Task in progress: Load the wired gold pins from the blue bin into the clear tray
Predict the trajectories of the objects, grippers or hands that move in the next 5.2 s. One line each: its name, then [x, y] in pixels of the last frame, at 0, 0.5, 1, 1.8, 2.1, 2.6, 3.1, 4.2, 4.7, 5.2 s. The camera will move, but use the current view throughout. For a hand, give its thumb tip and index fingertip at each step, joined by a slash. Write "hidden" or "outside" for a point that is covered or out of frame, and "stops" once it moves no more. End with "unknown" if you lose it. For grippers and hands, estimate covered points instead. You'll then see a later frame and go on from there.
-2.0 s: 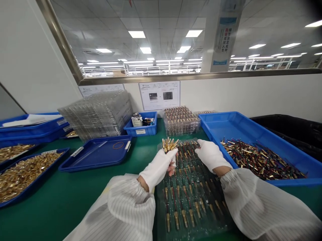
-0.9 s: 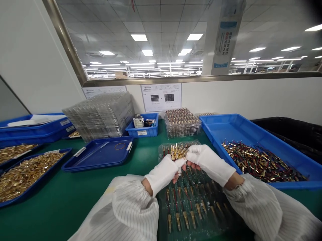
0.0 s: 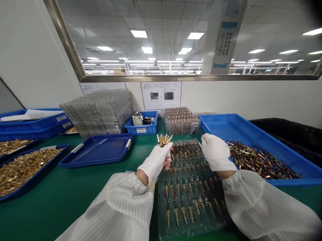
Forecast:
bunch of wired gold pins: [164, 141] [168, 142] [178, 150] [153, 135] [158, 136] [176, 149] [179, 154] [170, 145] stops
left hand: [174, 142]/[173, 148] [177, 145]/[178, 152] [184, 157]/[181, 157] [160, 138]/[159, 142] [164, 139]/[164, 144] [182, 152]/[179, 161] [184, 159]/[181, 165] [176, 149]/[172, 153] [178, 149]/[170, 154] [176, 146]/[170, 154]
right hand: [204, 140]/[204, 141] [190, 145]/[187, 139] [184, 152]/[182, 150] [168, 166]/[167, 170] [173, 168]/[171, 173] [184, 154]/[180, 144] [185, 157]/[183, 153] [188, 159]/[185, 161] [191, 166]/[188, 166] [189, 163]/[188, 163]

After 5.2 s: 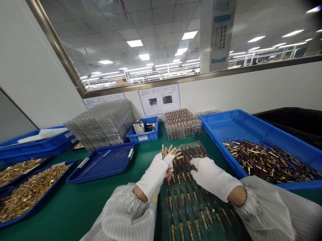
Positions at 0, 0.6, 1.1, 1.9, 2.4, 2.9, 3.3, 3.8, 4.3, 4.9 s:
bunch of wired gold pins: [171, 153] [179, 158] [180, 160] [171, 154] [171, 153] [172, 154] [177, 158] [177, 163] [171, 154] [185, 166]
left hand: [176, 153]/[170, 163] [183, 161]/[182, 169] [184, 163]/[183, 169] [176, 156]/[175, 163] [176, 155]/[176, 162] [178, 155]/[179, 161] [181, 159]/[182, 169] [183, 165]/[181, 174] [177, 156]/[176, 160] [187, 168]/[186, 186]
right hand: [193, 170]/[192, 169] [183, 162]/[179, 155] [188, 159]/[186, 158] unknown

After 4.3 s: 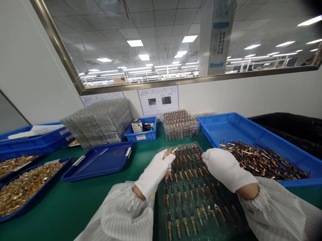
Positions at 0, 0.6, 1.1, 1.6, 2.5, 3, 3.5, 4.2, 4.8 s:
bunch of wired gold pins: [170, 153] [183, 164] [181, 163] [183, 161] hidden hidden hidden hidden hidden
left hand: [175, 154]/[174, 159] [185, 166]/[184, 184] [187, 166]/[187, 174] [185, 165]/[186, 171] [167, 156]/[169, 159] [181, 164]/[182, 153] [187, 176]/[187, 161] [209, 163]/[202, 144] [240, 170]/[238, 139]
right hand: [205, 159]/[205, 159] [187, 165]/[179, 159] [186, 166]/[180, 165] [188, 159]/[184, 158] [179, 204]/[171, 211] [231, 176]/[221, 171] [275, 152]/[272, 141] [253, 157]/[241, 149] [270, 168]/[253, 136]

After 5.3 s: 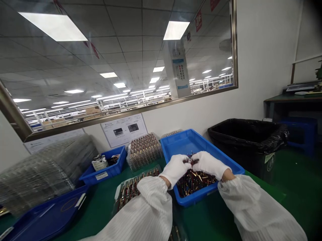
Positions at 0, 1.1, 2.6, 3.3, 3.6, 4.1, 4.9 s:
bunch of wired gold pins: [192, 161] [187, 162] [191, 151] [192, 151] [197, 149] [196, 151] [190, 155]
left hand: [190, 165]/[190, 165] [188, 168]/[187, 165] [192, 145]/[191, 145] [193, 145]/[194, 145] [196, 145]/[198, 143] [197, 145]/[197, 143] [189, 142]/[192, 140]
right hand: [193, 167]/[191, 167] [192, 173]/[189, 170] [192, 149]/[187, 146] [197, 147]/[191, 145] unknown

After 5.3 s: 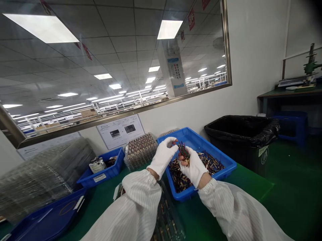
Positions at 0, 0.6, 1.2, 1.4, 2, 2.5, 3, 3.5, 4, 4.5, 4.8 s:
bunch of wired gold pins: [184, 153] [182, 153] [180, 157] [179, 157] [182, 153] [181, 151] [180, 148] [183, 153] [167, 174] [138, 193] [114, 210]
left hand: [177, 146]/[178, 141] [176, 149]/[180, 146] [175, 156]/[177, 152] [173, 153]/[174, 151] [181, 151]/[181, 146] [191, 153]/[183, 144] [182, 144]/[184, 143] [187, 149]/[189, 147] [167, 168]/[167, 156] [139, 226]/[139, 226] unknown

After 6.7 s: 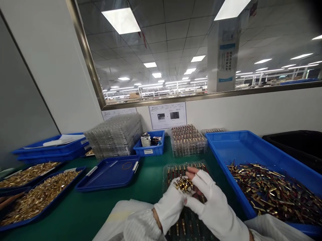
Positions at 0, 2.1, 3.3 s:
bunch of wired gold pins: [184, 185] [187, 191] [190, 196]
right hand: [188, 198]/[186, 175] [185, 208]/[185, 176] [183, 203]/[181, 189]

